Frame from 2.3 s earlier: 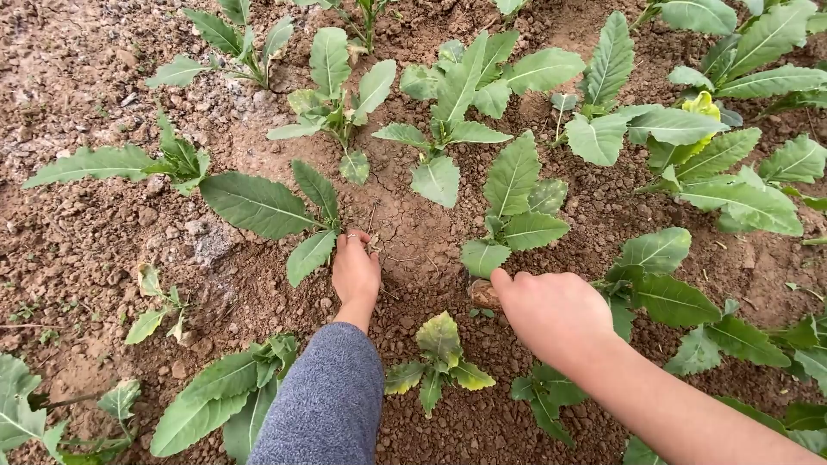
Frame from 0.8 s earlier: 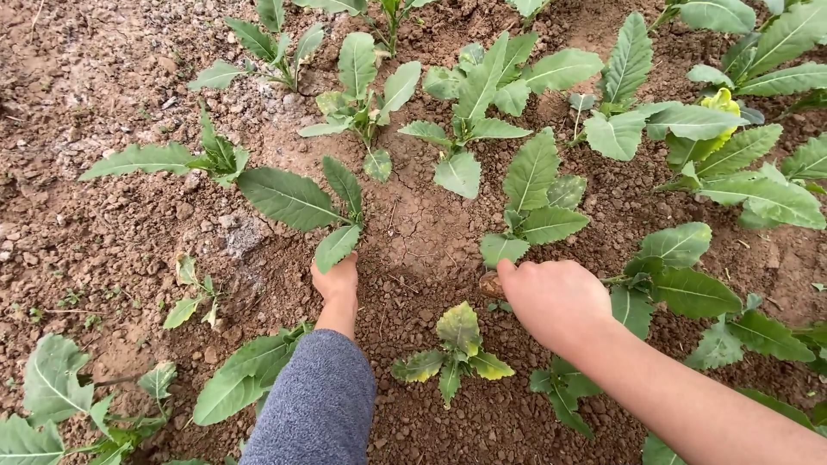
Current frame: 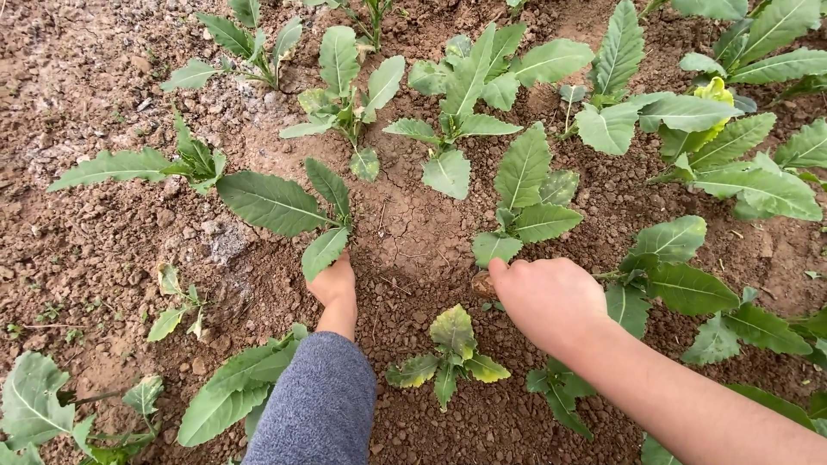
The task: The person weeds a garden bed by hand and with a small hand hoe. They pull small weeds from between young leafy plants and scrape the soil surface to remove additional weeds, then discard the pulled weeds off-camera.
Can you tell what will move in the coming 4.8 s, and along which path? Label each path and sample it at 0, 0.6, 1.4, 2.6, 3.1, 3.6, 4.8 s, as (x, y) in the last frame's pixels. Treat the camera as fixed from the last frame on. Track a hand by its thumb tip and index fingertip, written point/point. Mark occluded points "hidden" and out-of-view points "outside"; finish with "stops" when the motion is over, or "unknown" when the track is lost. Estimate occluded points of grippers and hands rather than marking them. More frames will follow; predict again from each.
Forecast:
left hand: (346, 248)/(330, 250) (373, 291)/(368, 289) (383, 284)/(385, 282) (391, 295)/(395, 293) (352, 287)/(354, 286) (327, 306)/(322, 305) (342, 310)/(340, 307)

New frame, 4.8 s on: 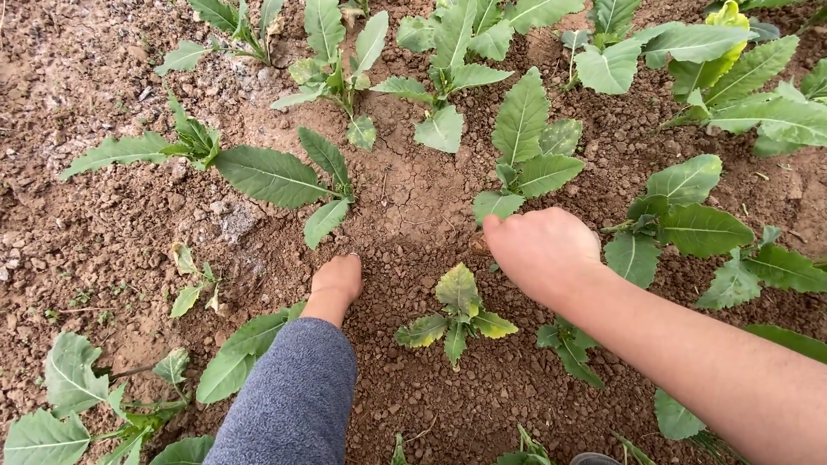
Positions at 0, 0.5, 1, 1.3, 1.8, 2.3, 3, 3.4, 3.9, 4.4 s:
small hand hoe with wooden handle: (479, 247) (476, 247) (486, 278) (537, 323) (600, 455) (566, 409) (594, 423) (581, 422) (588, 418) (588, 418)
handful of small weeds and dry leaves: hidden (365, 283) (364, 294) (365, 296) (414, 370) (434, 389) (404, 382) (401, 381) (378, 365) (365, 374)
left hand: (353, 281)/(352, 279) (370, 270)/(365, 280) (384, 289)/(382, 283) (393, 284)/(389, 285) (430, 371)/(432, 353) (433, 396)/(426, 384) (413, 398)/(409, 393) (416, 406)/(419, 386) (395, 387)/(403, 364) (378, 391)/(386, 369)
right hand: (518, 243)/(517, 246) (514, 241)/(511, 245) (519, 279)/(512, 264) (565, 319)/(562, 285) (613, 446)/(616, 403) (626, 396)/(588, 386) outside/(639, 431) (607, 434)/(598, 442) (450, 366)/(461, 350) (465, 365)/(467, 355)

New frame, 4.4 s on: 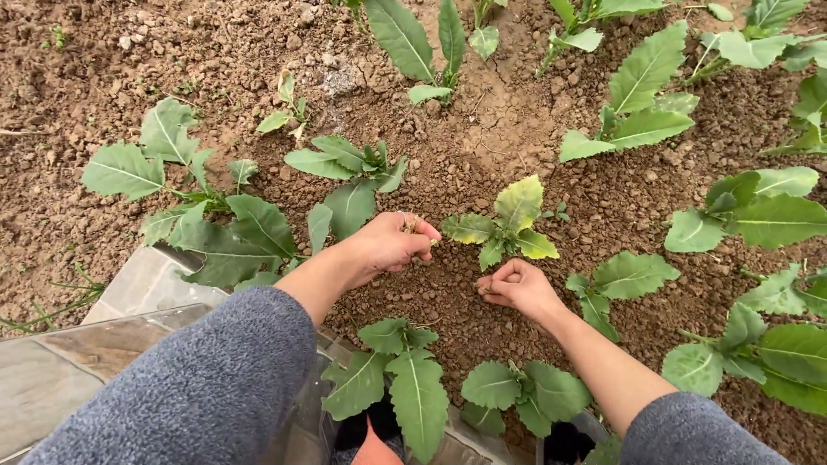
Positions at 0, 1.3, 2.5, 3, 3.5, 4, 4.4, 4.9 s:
handful of small weeds and dry leaves: (416, 232) (404, 236) (387, 185) (429, 258) (431, 262) (514, 260) (685, 340) outside
left hand: (424, 249)/(433, 240) (420, 255)/(429, 243) (401, 202)/(414, 190) (467, 230)/(448, 259) (487, 213)/(456, 250) (439, 169)/(442, 165) (540, 201)/(530, 197) (671, 339)/(669, 345)
right hand: (490, 287)/(494, 281) (424, 323)/(417, 323) (427, 257)/(411, 252) (442, 222)/(408, 233) (444, 222)/(416, 230) (500, 224)/(485, 250) (676, 288)/(649, 315) outside

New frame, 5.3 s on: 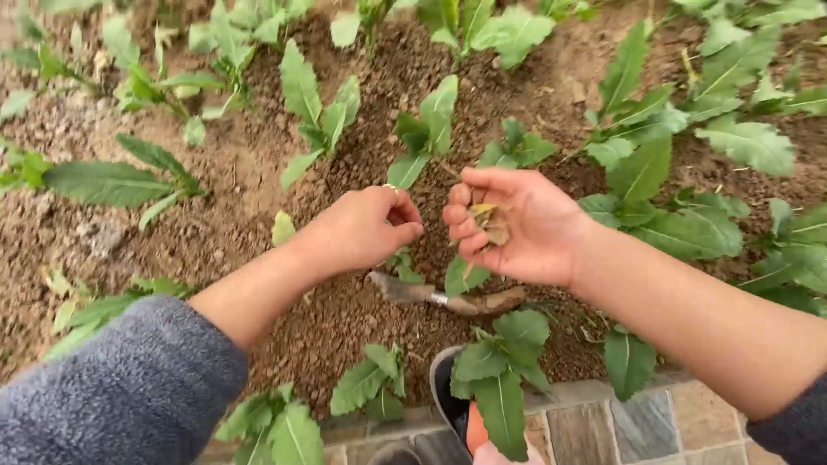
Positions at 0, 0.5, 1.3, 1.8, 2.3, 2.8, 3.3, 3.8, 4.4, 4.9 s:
handful of small weeds and dry leaves: (487, 223) outside outside outside outside outside hidden hidden hidden hidden
left hand: (419, 227)/(419, 231) (581, 126)/(558, 140) outside outside outside outside (778, 210)/(733, 204) (254, 180)/(247, 171) (280, 163)/(285, 165) (318, 199)/(311, 185)
right hand: (462, 176)/(463, 194) outside outside outside outside outside outside (270, 461)/(187, 418) (223, 461)/outside unknown

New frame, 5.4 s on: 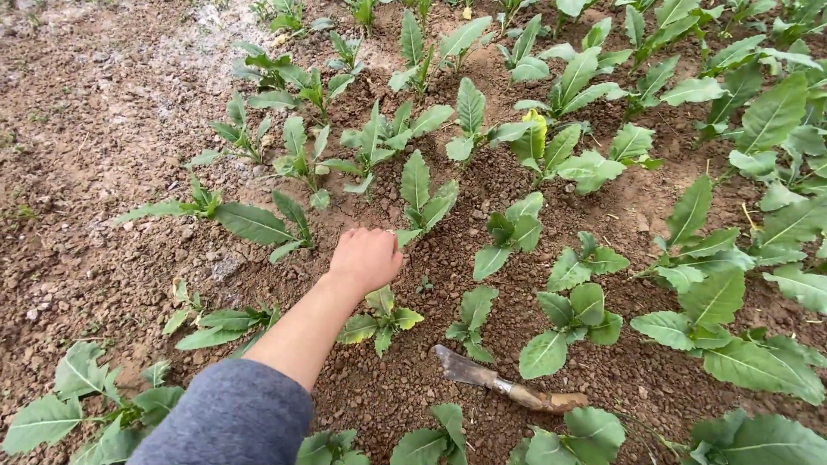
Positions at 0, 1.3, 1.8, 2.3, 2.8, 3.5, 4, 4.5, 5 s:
small hand hoe with wooden handle: (503, 385) (503, 385) (504, 384) (459, 349) (303, 322) (235, 240) (292, 263) (333, 254) (361, 228)
left hand: (397, 255)/(389, 255) (421, 300)/(407, 292) (288, 352)/(270, 359) (265, 339)/(262, 355) (227, 196)/(269, 236) (155, 160)/(229, 203) (184, 298)/(199, 306) (201, 285)/(215, 289) (257, 257)/(265, 265)
right hand: (301, 459)/(236, 425) (521, 385)/(521, 391) (520, 403)/(539, 400) (468, 365)/(479, 363) (282, 302)/(324, 290) (141, 178)/(194, 209) (256, 245)/(273, 258) (308, 236)/(319, 244) (336, 215)/(349, 223)

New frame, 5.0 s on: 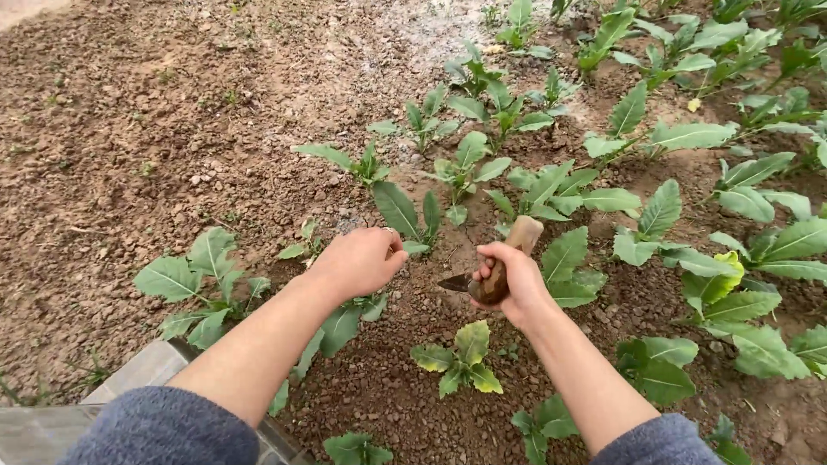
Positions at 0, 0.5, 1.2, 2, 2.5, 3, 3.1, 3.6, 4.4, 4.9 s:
small hand hoe with wooden handle: (495, 275) (472, 307) (417, 281) (372, 247) (360, 230) (359, 222) (356, 232) (363, 244) (392, 221) (392, 220)
left hand: (400, 253)/(397, 259) (394, 293)/(391, 286) (356, 323)/(358, 313) (366, 327)/(369, 323) (340, 293)/(343, 289) (347, 299)/(350, 304) (348, 299)/(351, 303) (353, 299)/(353, 301) (355, 291)/(357, 295) (346, 281)/(348, 277)
right hand: (480, 250)/(488, 264) (465, 292)/(474, 303) (402, 281)/(409, 290) (364, 245)/(372, 251) (348, 232)/(355, 239) (346, 223)/(352, 230) (346, 234)/(350, 238) (356, 250)/(361, 254) (389, 213)/(391, 221) (389, 210)/(389, 217)

